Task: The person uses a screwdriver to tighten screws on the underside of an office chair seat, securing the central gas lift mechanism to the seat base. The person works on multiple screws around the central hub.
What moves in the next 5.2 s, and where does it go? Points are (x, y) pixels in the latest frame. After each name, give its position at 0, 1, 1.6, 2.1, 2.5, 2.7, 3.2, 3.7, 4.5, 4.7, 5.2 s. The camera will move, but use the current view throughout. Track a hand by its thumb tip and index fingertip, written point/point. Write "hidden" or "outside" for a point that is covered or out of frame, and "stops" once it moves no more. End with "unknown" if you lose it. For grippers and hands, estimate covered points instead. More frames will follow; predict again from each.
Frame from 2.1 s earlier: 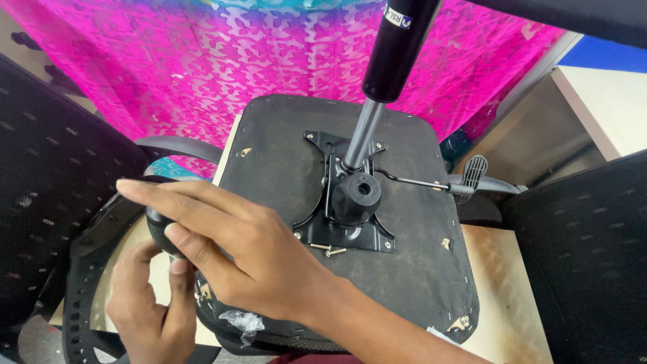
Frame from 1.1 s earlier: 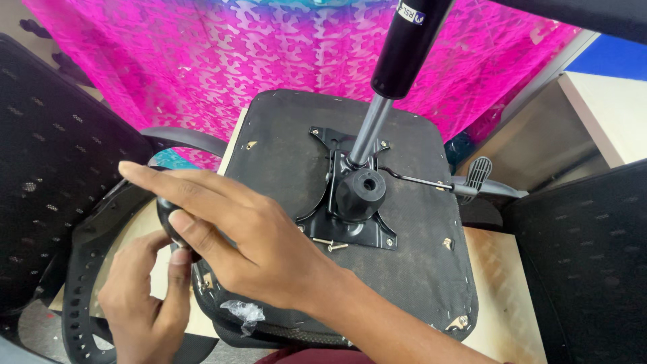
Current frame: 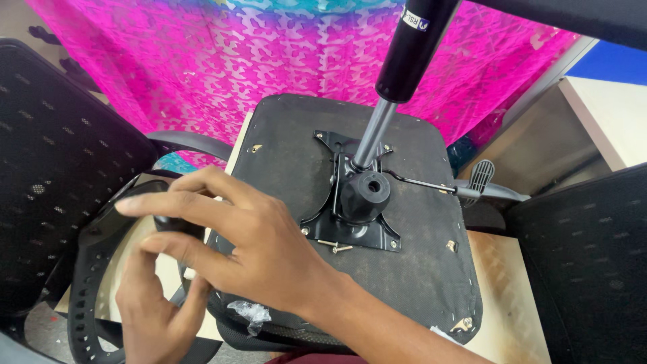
black-handled screwdriver: (180, 229) (184, 229) (164, 227) (181, 229) (161, 226) (179, 237) (164, 232) (181, 240) (172, 226) (188, 227) (168, 229)
left hand: (206, 269)/(176, 237) (205, 260)/(164, 232) (194, 257)/(177, 229) (205, 263)/(190, 235) (194, 261)/(176, 228) (203, 260)/(156, 232) (195, 258)/(174, 225) (192, 264)/(148, 234) (196, 256)/(183, 227) (202, 259)/(165, 233) (200, 257)/(188, 229)
right hand: (150, 248)/(126, 203) (159, 253)/(150, 206) (171, 244)/(145, 201) (154, 253)/(141, 209) (160, 250)/(134, 204) (161, 257)/(142, 213) (153, 253)/(135, 215) (161, 262)/(139, 216) (169, 248)/(147, 197) (173, 249)/(153, 197) (155, 260)/(142, 212)

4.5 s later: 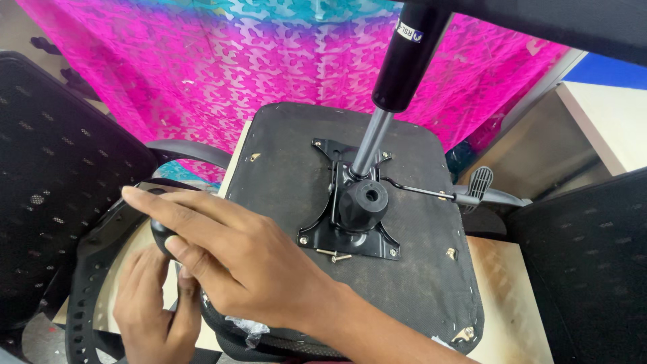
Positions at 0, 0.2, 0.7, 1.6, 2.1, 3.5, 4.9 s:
black-handled screwdriver: (166, 238) (182, 238) (162, 241) (170, 246) (173, 246) (182, 245) (170, 259)
left hand: (192, 266)/(178, 238) (197, 269)/(160, 244) (195, 267)/(183, 239) (198, 272)/(175, 243) (191, 282)/(166, 250) (205, 272)/(156, 250) (205, 272)/(154, 250)
right hand: (161, 260)/(139, 210) (166, 261)/(145, 210) (147, 272)/(134, 225) (155, 272)/(136, 230) (153, 267)/(129, 225) (163, 267)/(148, 230) (156, 282)/(131, 248)

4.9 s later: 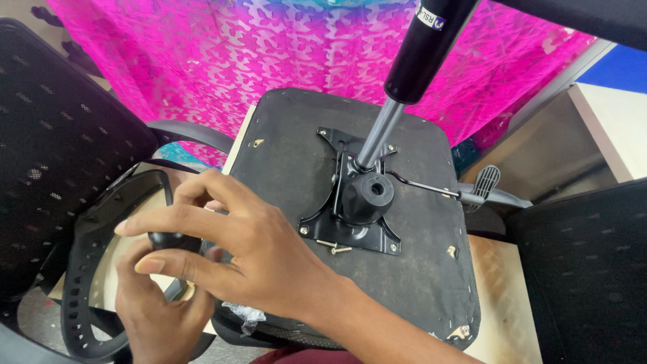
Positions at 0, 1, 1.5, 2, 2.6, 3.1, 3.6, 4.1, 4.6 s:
black-handled screwdriver: (176, 243) (173, 237) (166, 239) (296, 140) (336, 150) (335, 145) (294, 136) (266, 135) (257, 138)
silver screw: (342, 250) (342, 250) (342, 250) (342, 250) (348, 248) (341, 241) (235, 202) (240, 196) (237, 197)
left hand: (209, 257)/(159, 232) (199, 268)/(156, 248) (192, 269)/(165, 253) (276, 225)/(252, 223) (347, 254)/(338, 249) (338, 245)/(324, 241) (235, 200)/(232, 197) (245, 197)/(240, 184) (241, 200)/(232, 188)
right hand: (163, 266)/(138, 229) (156, 252)/(136, 225) (155, 261)/(134, 227) (270, 137)/(284, 89) (321, 140)/(332, 106) (320, 136)/(331, 104) (276, 126)/(284, 88) (250, 125)/(257, 84) (244, 125)/(252, 83)

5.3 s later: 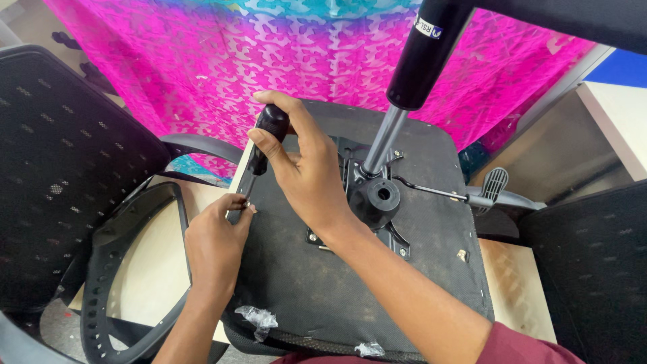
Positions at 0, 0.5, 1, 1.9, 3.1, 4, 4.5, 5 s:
black-handled screwdriver: (264, 146) (251, 146) (232, 146) (229, 148) (227, 152) (227, 149) (233, 150) (226, 148)
left hand: (251, 207)/(241, 197) (251, 207)/(242, 199) (251, 207)/(245, 199) (251, 209)/(247, 198) (260, 211)/(243, 196) (246, 182)/(226, 158) (253, 175)/(216, 149) (243, 174)/(224, 147)
right hand: (248, 133)/(255, 95) (244, 121)/(241, 86) (211, 123)/(200, 87) (205, 135)/(202, 107) (214, 134)/(199, 94) (220, 128)/(198, 95) (211, 140)/(202, 108) (223, 132)/(202, 96)

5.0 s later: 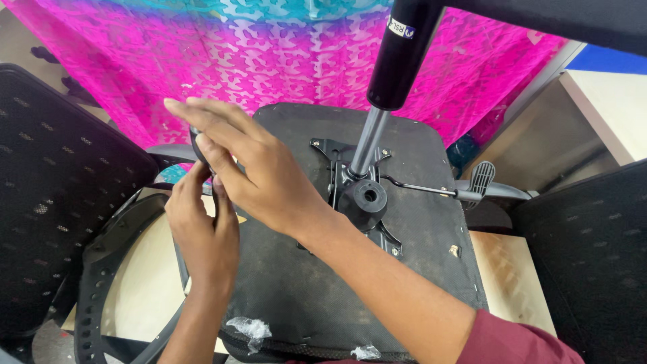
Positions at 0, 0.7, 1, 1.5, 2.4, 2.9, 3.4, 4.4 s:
left hand: (225, 182)/(204, 156) (224, 180)/(202, 159) (224, 179)/(199, 157) (228, 179)/(198, 161) (226, 183)/(187, 158) (226, 181)/(198, 155) (227, 185)/(182, 159) (233, 185)/(186, 157)
right hand: (196, 142)/(172, 107) (196, 146)/(177, 103) (198, 145)/(178, 102) (187, 158)/(179, 126) (183, 155)/(163, 122) (190, 151)/(167, 115) (183, 164)/(168, 130) (180, 160)/(168, 130)

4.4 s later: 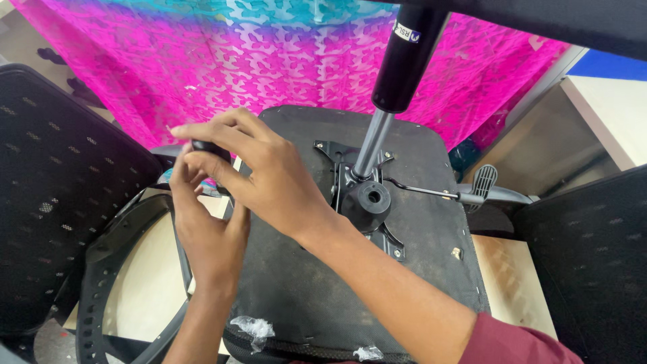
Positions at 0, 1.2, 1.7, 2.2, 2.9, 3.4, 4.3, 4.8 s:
left hand: (238, 186)/(191, 158) (233, 179)/(207, 152) (238, 183)/(212, 168) (237, 189)/(215, 163) (233, 180)/(208, 155) (233, 187)/(209, 170) (230, 182)/(204, 155) (235, 186)/(213, 169)
right hand: (187, 161)/(175, 131) (196, 140)/(184, 101) (201, 157)/(196, 129) (197, 152)/(180, 117) (197, 142)/(179, 101) (202, 168)/(201, 140) (193, 159)/(174, 125) (196, 166)/(195, 143)

